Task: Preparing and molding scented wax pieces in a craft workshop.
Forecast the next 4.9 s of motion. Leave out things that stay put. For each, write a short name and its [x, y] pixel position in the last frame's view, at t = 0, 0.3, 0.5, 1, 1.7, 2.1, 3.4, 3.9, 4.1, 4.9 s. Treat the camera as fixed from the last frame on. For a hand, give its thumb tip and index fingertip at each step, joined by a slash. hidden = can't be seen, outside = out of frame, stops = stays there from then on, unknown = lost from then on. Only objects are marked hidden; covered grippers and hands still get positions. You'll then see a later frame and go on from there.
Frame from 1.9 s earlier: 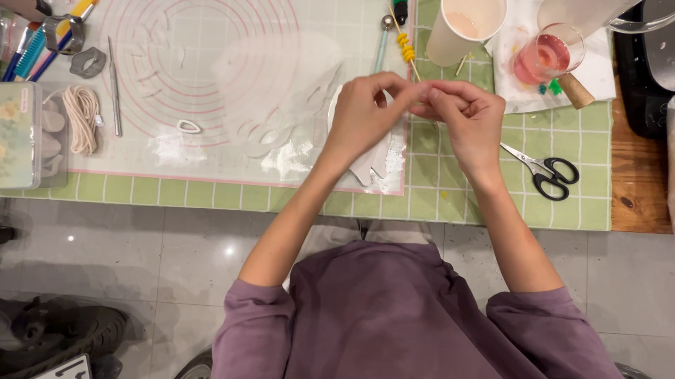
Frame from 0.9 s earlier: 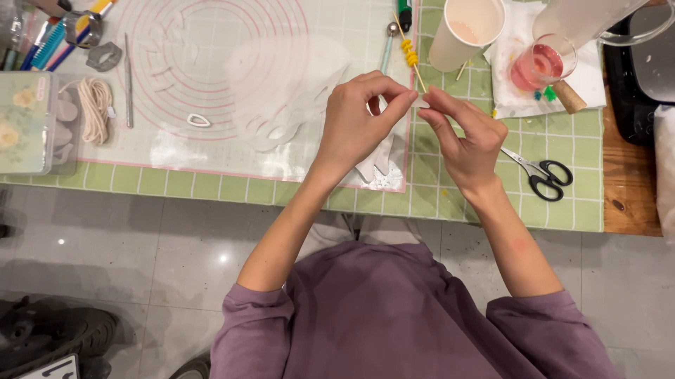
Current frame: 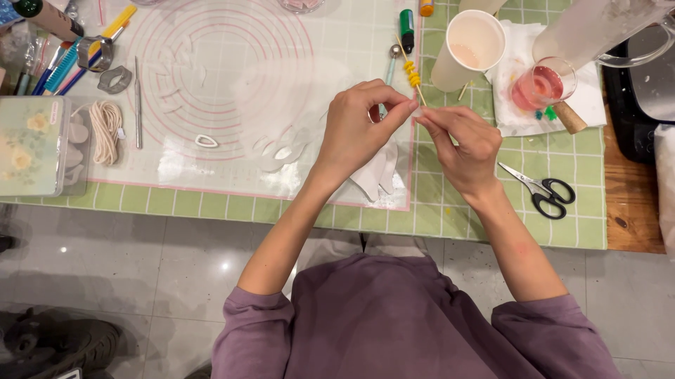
small white wax petal: [418, 112] [419, 109] [415, 108] [385, 100] hidden hidden hidden hidden hidden hidden
left hand: [413, 105]/[410, 107] [411, 106]/[406, 107] [409, 105]/[406, 107] [377, 96]/[377, 95] [220, 23]/[211, 24] [200, 47]/[190, 42] [330, 15]/[319, 5] [318, 41]/[302, 26] [246, 43]/[232, 24] outside
right hand: [422, 119]/[425, 110] [421, 119]/[423, 109] [418, 113]/[419, 104] [389, 108]/[387, 98] [394, 105]/[387, 97] [398, 110]/[391, 105] [413, 109]/[406, 92] [406, 107]/[399, 95] [404, 106]/[399, 92] [376, 79]/[368, 60]

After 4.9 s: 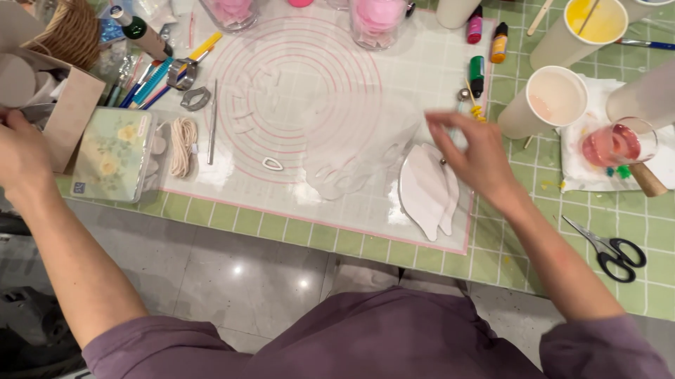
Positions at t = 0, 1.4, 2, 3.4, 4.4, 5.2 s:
pale pink cardboard box of cutters: [47, 105] [59, 120] [389, 136] outside [46, 102] hidden
dark dye bottle with purple label: [409, 8] [409, 8] [409, 8] [409, 8] [410, 9] [529, 144]
left hand: [20, 124]/[21, 123] [101, 167]/[102, 170] [352, 188]/[362, 180] [44, 117]/[38, 115] [179, 87]/[177, 75] [511, 158]/[529, 130]
right hand: [435, 130]/[429, 113] [408, 93]/[403, 85] [462, 118]/[433, 108] [355, 107]/[340, 107] [407, 19]/[413, 5] [568, 152]/[573, 124]

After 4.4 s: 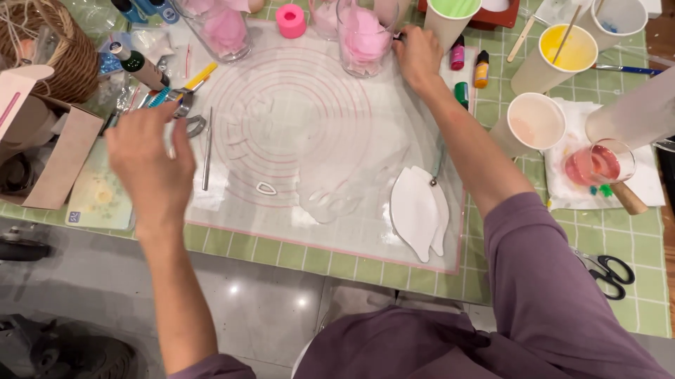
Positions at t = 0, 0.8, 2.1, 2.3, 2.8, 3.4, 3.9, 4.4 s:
dark dye bottle with purple label: [399, 37] [558, 191] [584, 267] [588, 230] [593, 125] [581, 129] [579, 128] [576, 132]
black bottle cap: hidden [545, 159] [552, 224] [645, 199] [580, 191] [556, 194] stops
left hand: [177, 125]/[175, 114] [507, 184]/[523, 157] [507, 214]/[529, 235] [492, 180]/[502, 196] [552, 128]/[537, 124] [544, 138]/[520, 133] [543, 135]/[522, 132] [542, 140]/[528, 130]
right hand: [397, 45]/[401, 32] [562, 177]/[565, 150] [551, 233]/[549, 214] [622, 211]/[631, 200] [592, 194]/[583, 180] [568, 198]/[556, 186] [567, 198]/[555, 184] [563, 199]/[554, 185]

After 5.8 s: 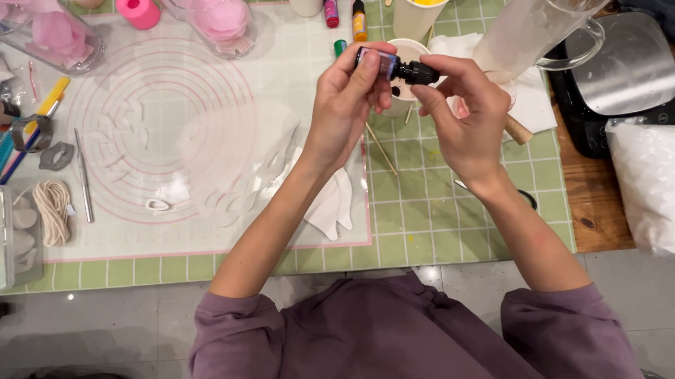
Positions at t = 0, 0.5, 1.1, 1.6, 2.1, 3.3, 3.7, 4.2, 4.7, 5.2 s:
dark dye bottle with purple label: [380, 64] [350, 71] [372, 51] [295, 18] hidden [301, 7] stops
black bottle cap: [422, 74] [392, 67] [390, 36] [292, 6] hidden outside stops
yellow-stained wooden stirring stick: [409, 113] [409, 113] [409, 113] [409, 113] [432, 98] outside outside outside outside [422, 8]
white paper cup of melted wax: [404, 76] [404, 76] [404, 76] [404, 76] [404, 76] [404, 76] [423, 32] [418, 35] [413, 43] [411, 50]
left hand: [367, 55]/[392, 52] [349, 72]/[361, 52] [374, 69]/[382, 28] [300, 31]/[289, 4] [313, 25]/outside [436, 16]/[419, 11] [420, 29]/[414, 19] [417, 40]/[406, 36] [410, 29]/[398, 23] [416, 45]/[404, 41]
right hand: [419, 83]/[430, 58] [506, 55]/[440, 5] [428, 34]/[439, 71] [399, 117]/[415, 121] [432, 114]/[432, 132] [396, 91]/[458, 17] [392, 82]/[430, 25] [392, 88]/[427, 30] [390, 91]/[426, 32] [390, 93]/[424, 36]

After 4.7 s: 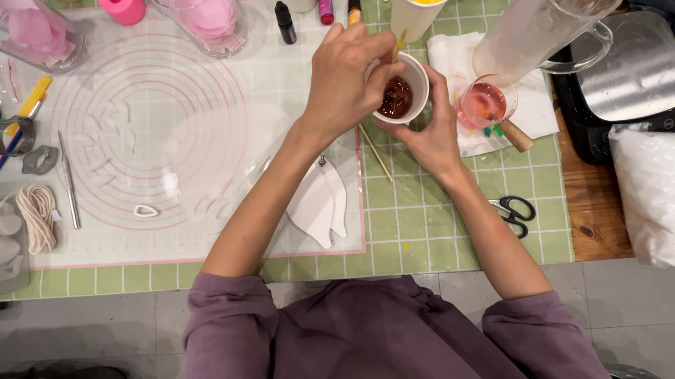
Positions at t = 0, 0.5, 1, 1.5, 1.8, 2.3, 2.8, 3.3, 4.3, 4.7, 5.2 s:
yellow-stained wooden stirring stick: [394, 57] [406, 67] [406, 66] [405, 74] [412, 71] [411, 71] [411, 66] [419, 78] [415, 68] stops
left hand: [398, 66]/[385, 60] [404, 83]/[391, 80] [402, 78]/[386, 78] [404, 82]/[391, 81] [398, 86]/[390, 85] [406, 77]/[393, 77] [403, 81]/[392, 82] [413, 93]/[402, 87] [420, 79]/[400, 76] [404, 84]/[394, 83] [413, 85]/[392, 82]

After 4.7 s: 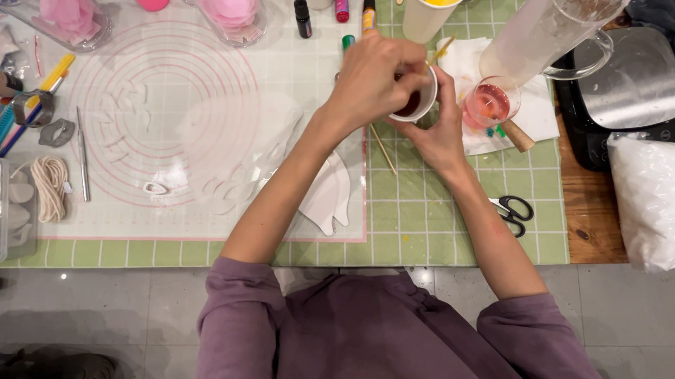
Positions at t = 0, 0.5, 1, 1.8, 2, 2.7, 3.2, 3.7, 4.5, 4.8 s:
yellow-stained wooden stirring stick: [433, 60] [432, 64] [429, 66] [437, 66] [439, 66] [440, 69] [438, 65] [437, 68] [414, 57] [426, 86]
white paper cup of melted wax: [409, 89] [408, 88] [409, 88] [408, 85] [409, 86] [409, 86] [410, 86] [407, 87] [409, 88] [414, 73]
left hand: [420, 78]/[411, 76] [429, 79]/[409, 75] [423, 71]/[419, 66] [423, 83]/[418, 81] [422, 81]/[419, 78] [423, 84]/[420, 80] [426, 81]/[414, 78] [417, 83]/[412, 77] [417, 64]/[399, 64] [415, 89]/[413, 89]
right hand: [387, 119]/[425, 67] [388, 117]/[424, 66] [387, 118]/[424, 65] [390, 118]/[425, 67] [391, 117]/[426, 66] [390, 116]/[425, 66] [389, 116]/[426, 64] [390, 119]/[425, 65] [390, 118]/[426, 65] [400, 105]/[430, 54]

